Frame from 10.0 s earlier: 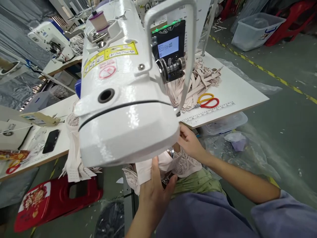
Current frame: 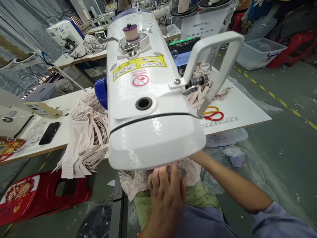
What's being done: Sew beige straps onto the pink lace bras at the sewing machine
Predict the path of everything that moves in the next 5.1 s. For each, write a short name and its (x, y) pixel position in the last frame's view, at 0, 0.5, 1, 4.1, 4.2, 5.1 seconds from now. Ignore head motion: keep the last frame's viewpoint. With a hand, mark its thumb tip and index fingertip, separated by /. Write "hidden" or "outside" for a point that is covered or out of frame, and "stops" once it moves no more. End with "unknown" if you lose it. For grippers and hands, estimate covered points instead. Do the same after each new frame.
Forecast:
pink lace bra: (161, 177) (171, 175) (181, 174) hidden hidden (251, 202)
left hand: (178, 175)/(175, 160) (179, 174)/(176, 158) (161, 173)/(154, 159) unknown

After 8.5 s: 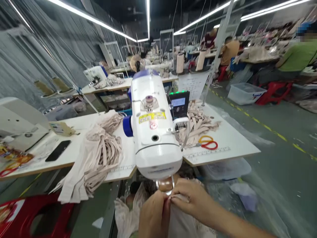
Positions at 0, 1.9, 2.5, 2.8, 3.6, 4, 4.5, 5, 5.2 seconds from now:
pink lace bra: (166, 213) (171, 202) (181, 207) (182, 202) (168, 199) (151, 225) (159, 213) stops
left hand: (166, 198)/(169, 205) (162, 193)/(167, 182) (161, 191)/(166, 183) (163, 191)/(167, 178) (160, 193)/(158, 188) (149, 211)/(143, 231) (155, 200)/(156, 206) (158, 200)/(164, 205) (162, 197)/(163, 209)
right hand: (174, 197)/(172, 201) (174, 178)/(166, 173) (171, 172)/(162, 169) (175, 173)/(165, 167) (178, 182)/(181, 188) outside/(152, 225) (159, 204)/(160, 204) (164, 201)/(158, 196) (168, 207)/(163, 211)

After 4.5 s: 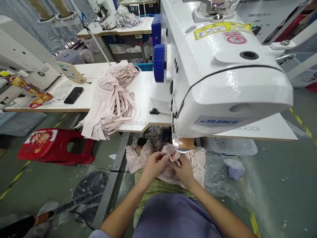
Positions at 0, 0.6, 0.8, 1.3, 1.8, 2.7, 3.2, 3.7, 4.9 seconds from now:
red and yellow scissors: (245, 115) (245, 115) (245, 115) (239, 120) (210, 179) (195, 171) (219, 167) (241, 121) hidden
pink lace bra: (168, 164) (171, 165) (171, 164) (182, 165) (176, 165) (174, 164) (175, 166) (176, 166) (186, 156)
left hand: (167, 154)/(166, 159) (172, 155)/(175, 160) (176, 154)/(173, 162) (180, 157)/(179, 160) (179, 154)/(176, 162) (178, 154)/(176, 161) (168, 153)/(170, 153) (169, 159)/(172, 161) (183, 147)/(183, 145)
right hand: (170, 158)/(169, 158) (175, 156)/(170, 152) (177, 162)/(171, 163) (238, 121)/(233, 116) (207, 183)/(199, 172) (192, 175)/(187, 164) (214, 164)/(210, 156) (200, 157)/(198, 158) (188, 126)/(188, 127)

